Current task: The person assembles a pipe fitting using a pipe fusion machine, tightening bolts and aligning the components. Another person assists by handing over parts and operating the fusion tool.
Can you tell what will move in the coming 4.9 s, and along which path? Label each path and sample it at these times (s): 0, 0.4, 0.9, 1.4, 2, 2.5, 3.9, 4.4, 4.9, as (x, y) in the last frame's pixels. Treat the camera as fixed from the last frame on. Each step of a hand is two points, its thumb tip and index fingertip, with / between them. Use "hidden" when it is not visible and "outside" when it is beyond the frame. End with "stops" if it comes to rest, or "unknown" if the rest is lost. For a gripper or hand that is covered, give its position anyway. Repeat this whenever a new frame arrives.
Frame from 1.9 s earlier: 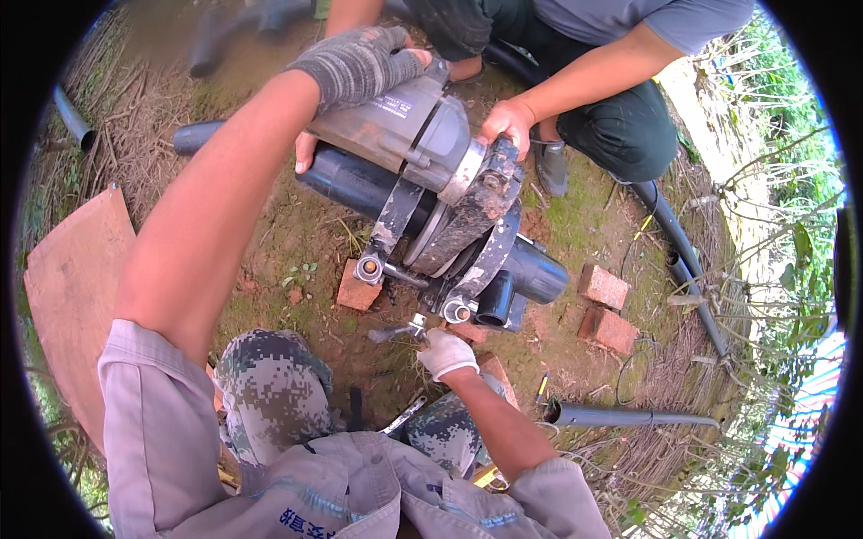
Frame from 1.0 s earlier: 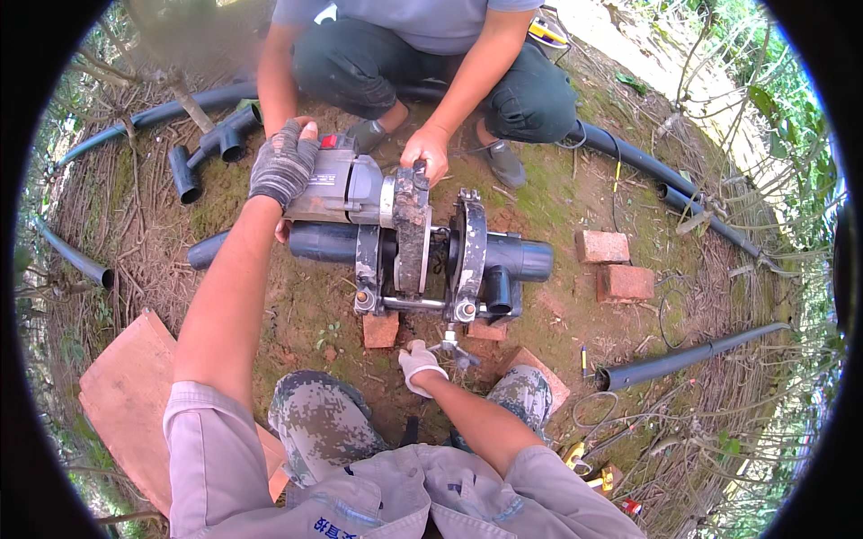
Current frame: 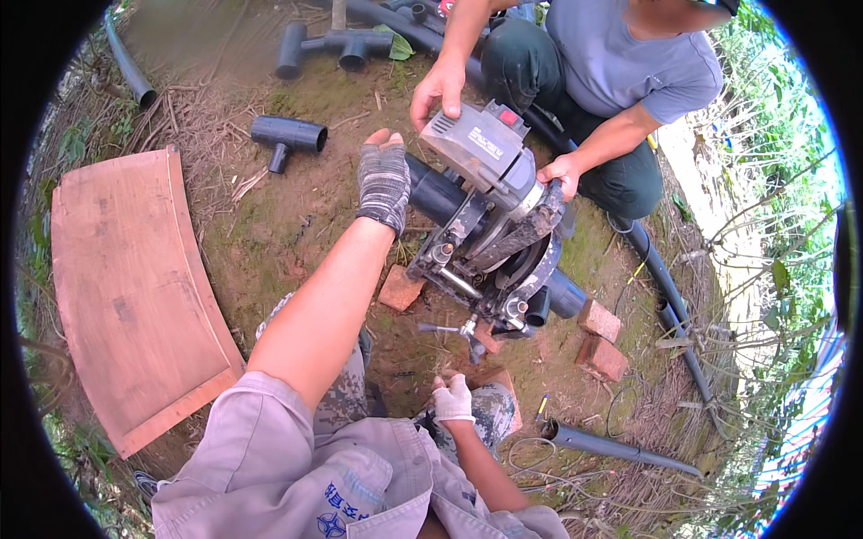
fusion machine's metal crank handle: (465, 331) (465, 331) (445, 326) (439, 316) (427, 312) (430, 310) (468, 333) (463, 328) (463, 328)
left hand: (397, 137)/(388, 133) (393, 139)/(385, 137) (394, 145)/(388, 137) (404, 149)/(400, 142) (405, 149)/(403, 142) (424, 155)/(421, 144) (473, 200)/(467, 177) (447, 178)/(443, 159) (428, 173)/(428, 166)
right hand: (436, 380)/(442, 376) (467, 349)/(483, 337) (435, 354)/(445, 353) (463, 330)/(442, 343) (467, 340)/(445, 352) (466, 337)/(444, 349) (429, 326)/(432, 329) (424, 381)/(431, 379) (430, 374)/(436, 371)

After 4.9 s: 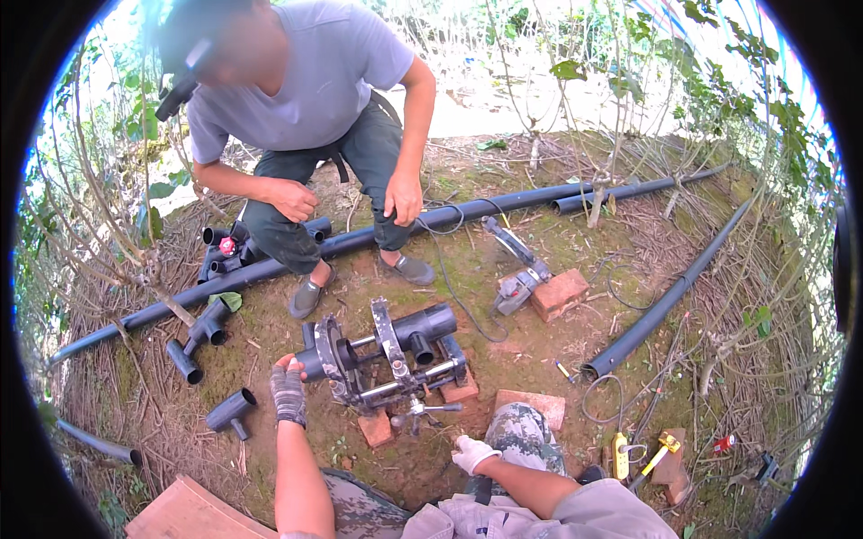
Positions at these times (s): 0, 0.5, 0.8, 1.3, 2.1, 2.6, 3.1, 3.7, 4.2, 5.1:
left hand: (293, 360)/(292, 356) (312, 365)/(310, 361) (319, 368)/(317, 363) (300, 364)/(301, 361) (315, 367)/(315, 365) (361, 367)/(356, 362) (362, 358)/(359, 351) (356, 357)/(352, 354) (259, 353)/(281, 365) (248, 355)/(264, 369)
right hand: (451, 453)/(458, 446) (448, 465)/(451, 458) (443, 469)/(449, 463) (438, 469)/(444, 462) (444, 467)/(448, 461) (463, 468)/(462, 460) (465, 467)/(468, 460) (460, 470)/(465, 463) stops

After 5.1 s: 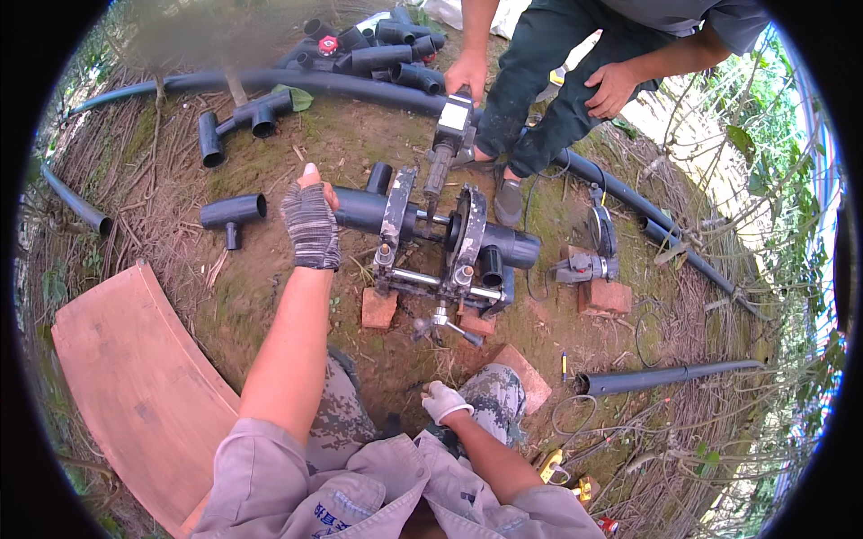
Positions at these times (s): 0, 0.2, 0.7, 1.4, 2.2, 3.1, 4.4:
fusion machine's metal crank handle: (440, 321) (440, 321) (438, 319) (433, 318) (416, 310) (402, 300) (419, 316)
left hand: (307, 163)/(318, 188) (307, 162)/(320, 193) (319, 160)/(327, 189) (326, 159)/(340, 193) (306, 171)/(313, 204) (397, 309)/(388, 311) (403, 331)/(398, 324)
right hand: (423, 395)/(428, 389) (429, 391)/(432, 384) (471, 357)/(490, 333) (397, 333)/(396, 339) (426, 334)/(437, 322) (417, 317)/(425, 316) (426, 335)/(434, 331)

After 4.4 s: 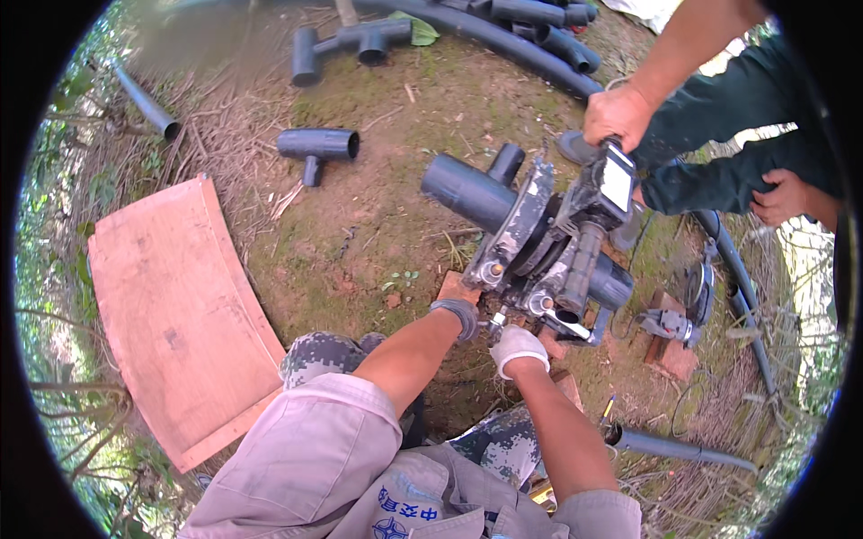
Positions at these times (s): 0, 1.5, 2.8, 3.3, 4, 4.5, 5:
plywood board: (178, 321) (178, 321) (178, 321) (180, 322) (178, 333) (140, 313) (220, 231)
black pipe tee fitting: (317, 146) (309, 146) (412, 23) stops
left hand: (471, 323)/(467, 312) (323, 179)/(301, 171) (233, 265)/(205, 250) (160, 404)/(147, 416) (136, 400)/(137, 409) (82, 283)/(81, 296) (192, 158)/(190, 145)
right hand: (495, 347)/(504, 343) (500, 362)/(516, 358) (496, 346)/(510, 343) (506, 345)/(518, 338) (504, 345)/(515, 338) (501, 343)/(512, 330) (494, 343)/(506, 335)

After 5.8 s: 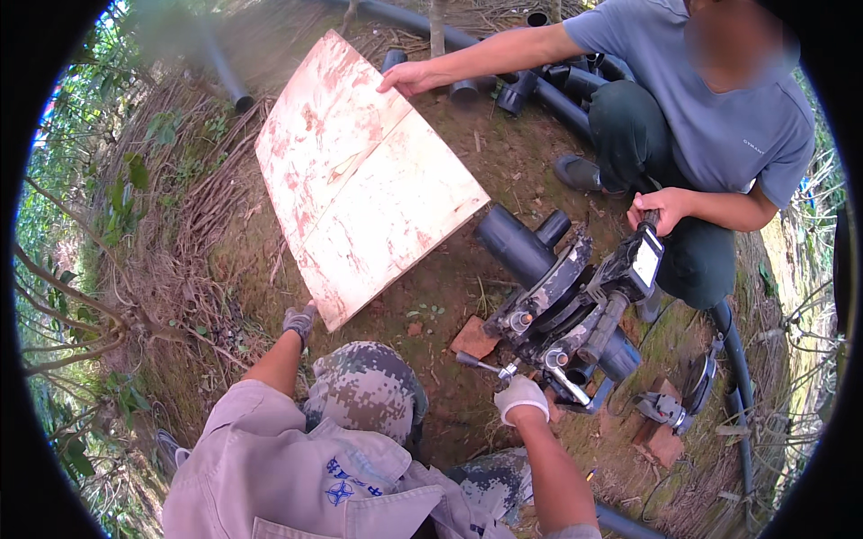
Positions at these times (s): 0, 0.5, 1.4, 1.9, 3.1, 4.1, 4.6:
plywood board: (361, 182) (390, 178) (384, 187) (395, 206) (434, 183) (426, 177) (426, 177)
left hand: (307, 300)/(295, 307) (348, 290)/(347, 301) (369, 299)/(372, 315) (407, 318)/(407, 336) (467, 298)/(452, 290) (490, 298)/(487, 292) (505, 378)/(484, 359)

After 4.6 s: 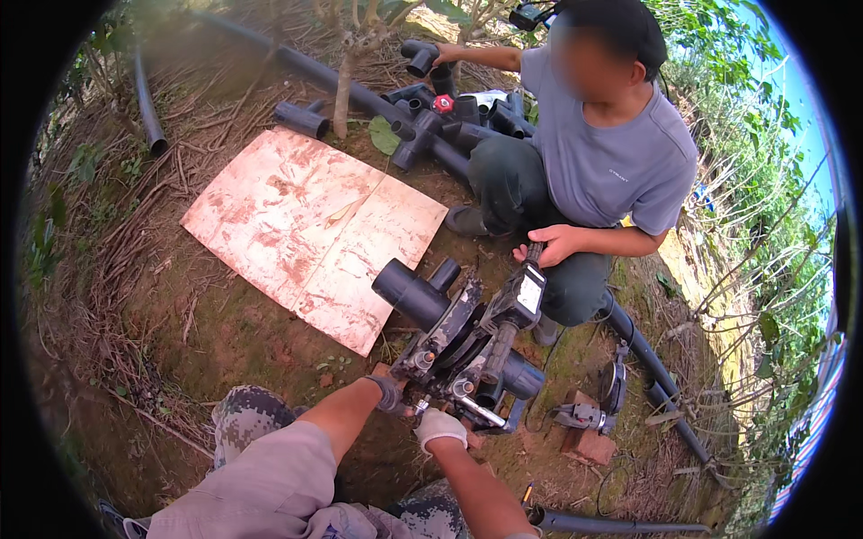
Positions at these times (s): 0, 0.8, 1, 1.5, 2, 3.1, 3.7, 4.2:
left hand: (414, 415)/(390, 402) (404, 418)/(404, 380) (409, 416)/(407, 377) (411, 418)/(395, 394) (409, 411)/(380, 400) (415, 414)/(386, 403) (415, 413)/(386, 402) (414, 415)/(380, 407)

